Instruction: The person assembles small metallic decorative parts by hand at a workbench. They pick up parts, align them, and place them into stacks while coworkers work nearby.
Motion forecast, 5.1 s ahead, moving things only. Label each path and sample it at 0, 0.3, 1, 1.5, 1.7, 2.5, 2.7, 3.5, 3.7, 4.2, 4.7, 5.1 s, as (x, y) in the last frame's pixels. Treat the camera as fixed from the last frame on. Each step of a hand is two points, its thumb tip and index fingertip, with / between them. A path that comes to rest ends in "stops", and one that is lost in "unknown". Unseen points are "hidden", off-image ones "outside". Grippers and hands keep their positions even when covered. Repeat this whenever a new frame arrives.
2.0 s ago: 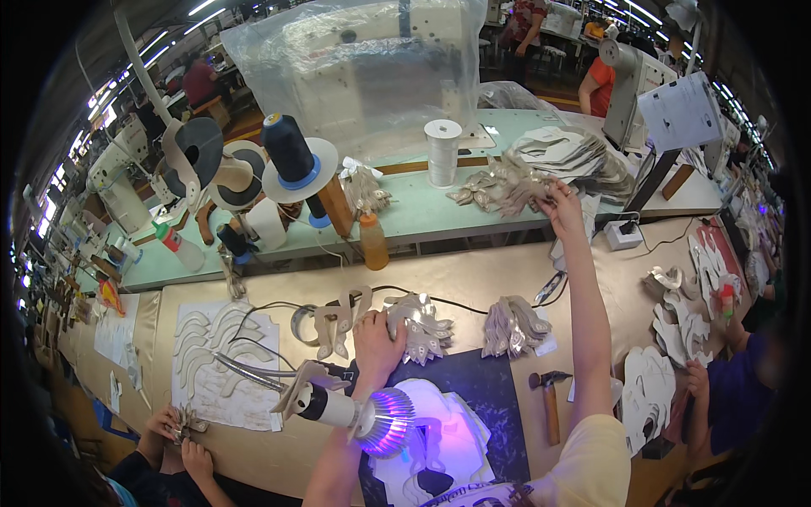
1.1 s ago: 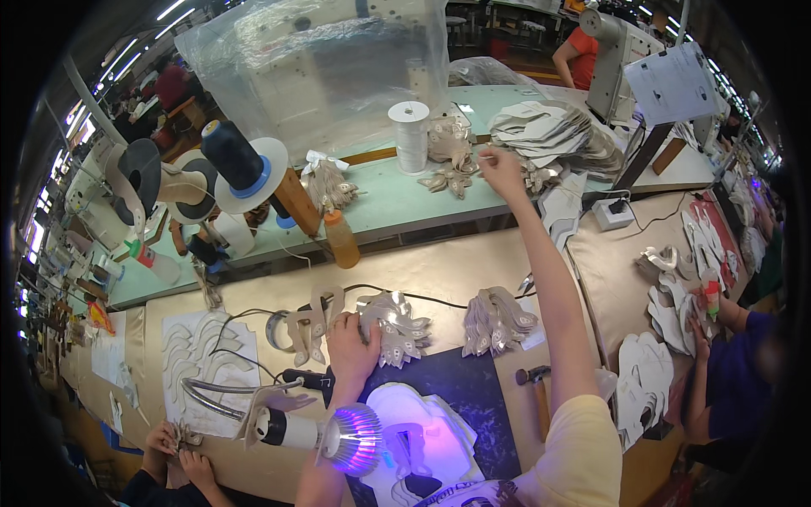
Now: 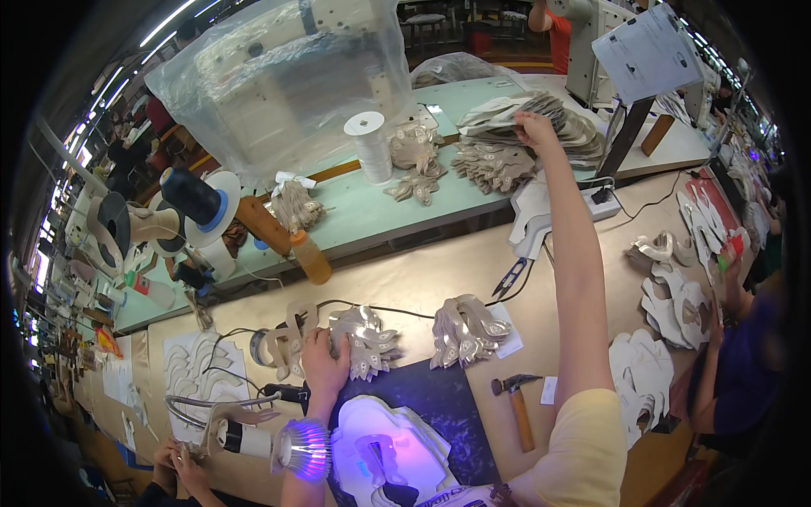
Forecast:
banded bundle of shiny gold trim pieces: (499, 162) (499, 162) (490, 167) (473, 165) (470, 165) (471, 166) (476, 164) (462, 142) (460, 166) (451, 173) stops
right hand: (512, 118)/(514, 110) (509, 138)/(515, 114) (491, 150)/(499, 159) (476, 153)/(486, 155) (476, 158)/(481, 156) (496, 158)/(498, 154) (506, 156)/(507, 158) (509, 128)/(502, 131) (497, 144)/(513, 150) (484, 163)/(519, 141) (495, 187)/(519, 179) (493, 178)/(508, 169)

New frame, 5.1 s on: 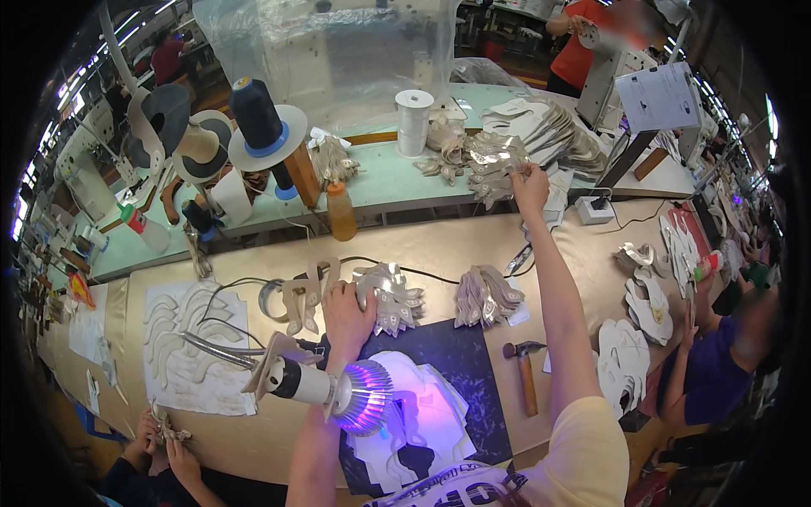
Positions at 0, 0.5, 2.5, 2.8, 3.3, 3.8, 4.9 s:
banded bundle of beige leaf-shaped trim pieces: (445, 133) (445, 133) (445, 133) (445, 133) (445, 133) (445, 133) (448, 107)
banded bundle of shiny gold trim pieces: (495, 153) (493, 157) outside (264, 498) (271, 478) (312, 455) (281, 432)
left hand: (370, 292)/(353, 287) (370, 292)/(353, 288) outside/(269, 479) (257, 497)/(257, 478) (261, 483)/(254, 457) (296, 459)/(300, 438) (269, 432)/(278, 421)
right hand: (510, 172)/(524, 168) (505, 172)/(518, 162) outside/(250, 491) (234, 497)/(202, 445) unknown

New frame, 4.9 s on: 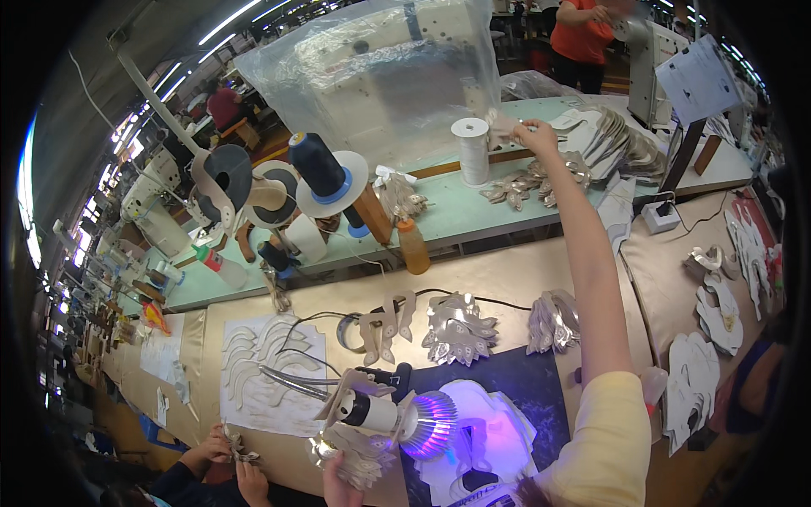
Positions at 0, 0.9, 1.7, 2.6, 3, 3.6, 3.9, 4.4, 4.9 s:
banded bundle of beige leaf-shaped trim pieces: (504, 129) (508, 155) (505, 149) (505, 149) (505, 149) (505, 149) (505, 149) (505, 149) (514, 163)
banded bundle of shiny gold trim pieces: (351, 454) (354, 455) (356, 455) (356, 453) (355, 456) (354, 458) (352, 460) (350, 459) (322, 443)
banded bundle of shiny gold trim pieces: (564, 175) (564, 175) (564, 175) (548, 182) (547, 183) (592, 174) (593, 166) stops
left hand: (339, 453)/(349, 444) (342, 456)/(351, 447) (343, 456)/(351, 446) (345, 452)/(354, 442) (345, 454)/(352, 444) (341, 456)/(355, 448) (339, 456)/(356, 453) (339, 453)/(352, 449) (321, 457)/(313, 443)
right hand: (512, 133)/(524, 125) (523, 167)/(523, 148) (518, 197)/(511, 184) (563, 194)/(569, 177) (541, 208)/(539, 194) (599, 166)/(613, 161) (600, 163)/(609, 150) (560, 150)/(560, 128) (524, 149)/(529, 136)

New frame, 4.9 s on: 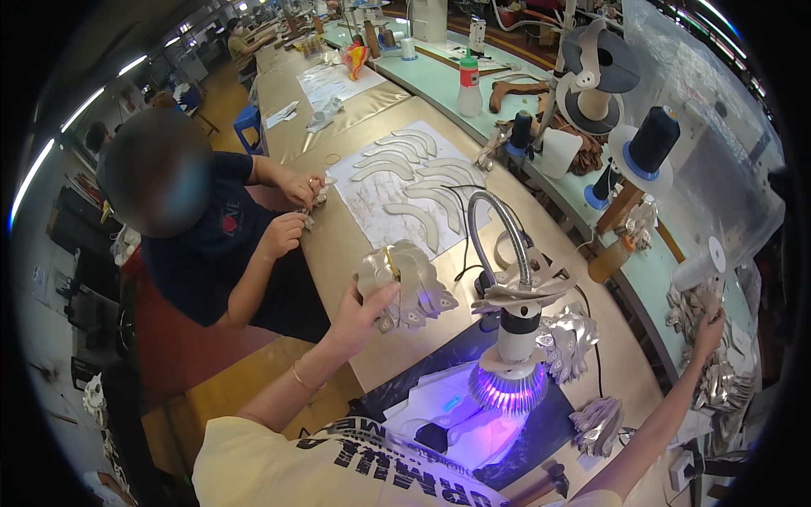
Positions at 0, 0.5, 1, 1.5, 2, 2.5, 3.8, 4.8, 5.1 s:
banded bundle of beige leaf-shaped trim pieces: (697, 308) (730, 295) (708, 323) (707, 348) (618, 425) (423, 347) (367, 320) (362, 327) (368, 316)
banded bundle of shiny gold trim pieces: (403, 285) (406, 313) (402, 309) (383, 308) (371, 308) (354, 346) (321, 279) (335, 281) (341, 263)
left hand: (389, 293)/(394, 276) (395, 320)/(402, 308) (385, 307)/(385, 292) (372, 308)/(367, 290) (357, 305)/(356, 290) (338, 341)/(349, 309) (306, 278)/(320, 255) (327, 290)/(334, 265) (334, 271)/(339, 251)
right hand: (709, 310)/(718, 309) (732, 321)/(733, 317) (730, 336)/(719, 334) (719, 383)/(705, 365) (622, 477)/(659, 421) (514, 423)/(554, 359) (436, 365)/(441, 333) (410, 365)/(419, 339) (409, 357)/(417, 335)

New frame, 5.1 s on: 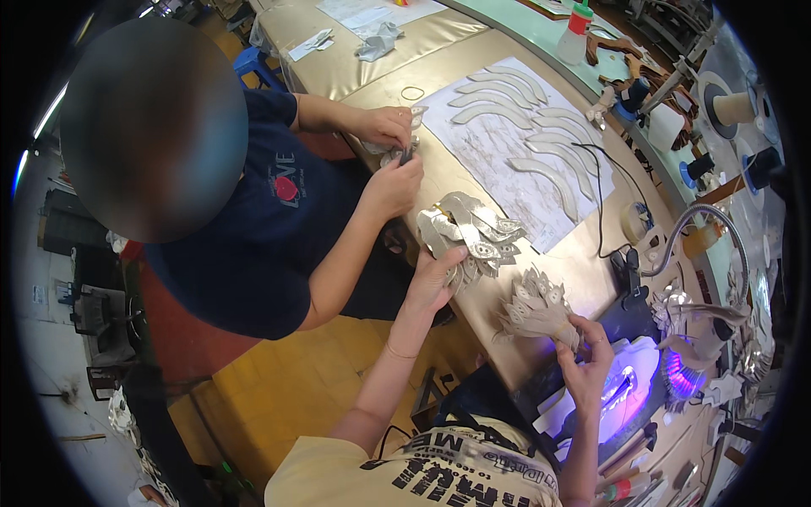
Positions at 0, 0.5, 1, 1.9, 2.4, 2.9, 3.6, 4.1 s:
banded bundle of shiny gold trim pieces: (469, 236) (489, 226) (496, 233) (494, 234) (493, 234) (494, 234) (495, 232) (488, 228)
left hand: (465, 248)/(458, 218) (483, 230)/(480, 199) (483, 234)/(482, 202) (477, 235)/(480, 207) stops
right hand: (561, 345)/(571, 320) (550, 360)/(565, 339) (537, 361)/(558, 342) (536, 358)/(557, 338) (536, 358)/(557, 338) (535, 357)/(556, 336) (536, 354)/(556, 334) (532, 347)/(561, 328)

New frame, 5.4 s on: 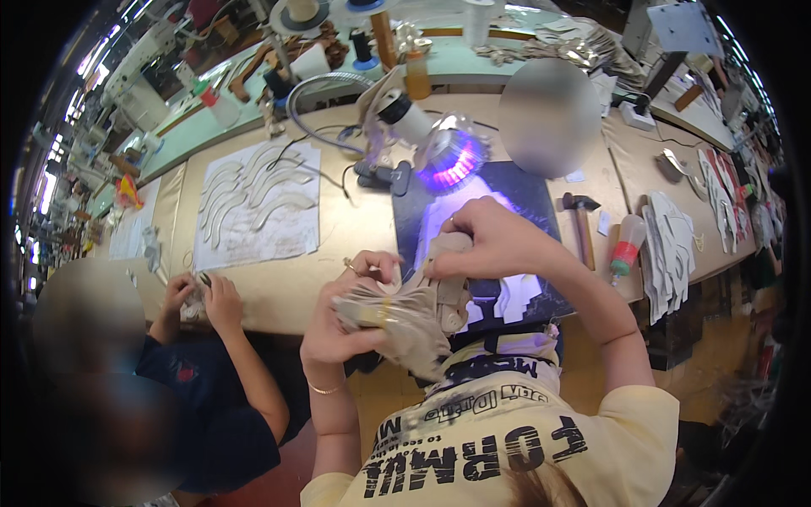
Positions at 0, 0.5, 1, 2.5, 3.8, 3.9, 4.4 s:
banded bundle of beige leaf-shaped trim pieces: (450, 281) (520, 293) (560, 238) (632, 154) stops
banded bundle of shiny gold trim pieces: (393, 323) (457, 319) (537, 254) (615, 149) hidden hidden hidden
banded bundle of shiny gold trim pieces: (585, 51) (585, 51) (585, 51) (585, 51) (614, 108) (612, 109) (579, 116)
left hand: (382, 340)/(380, 311) (478, 294)/(475, 261) (574, 226)/(553, 205) (674, 216)/(663, 211) (583, 109)/(550, 85) (580, 100)/(551, 81) (574, 122)/(552, 98)
right hand: (435, 270)/(452, 254) (486, 237)/(504, 242) (577, 235)/(562, 184) (607, 82)/(616, 80) (640, 78)/(606, 46) (640, 85)/(602, 49) (604, 77)/(568, 51)

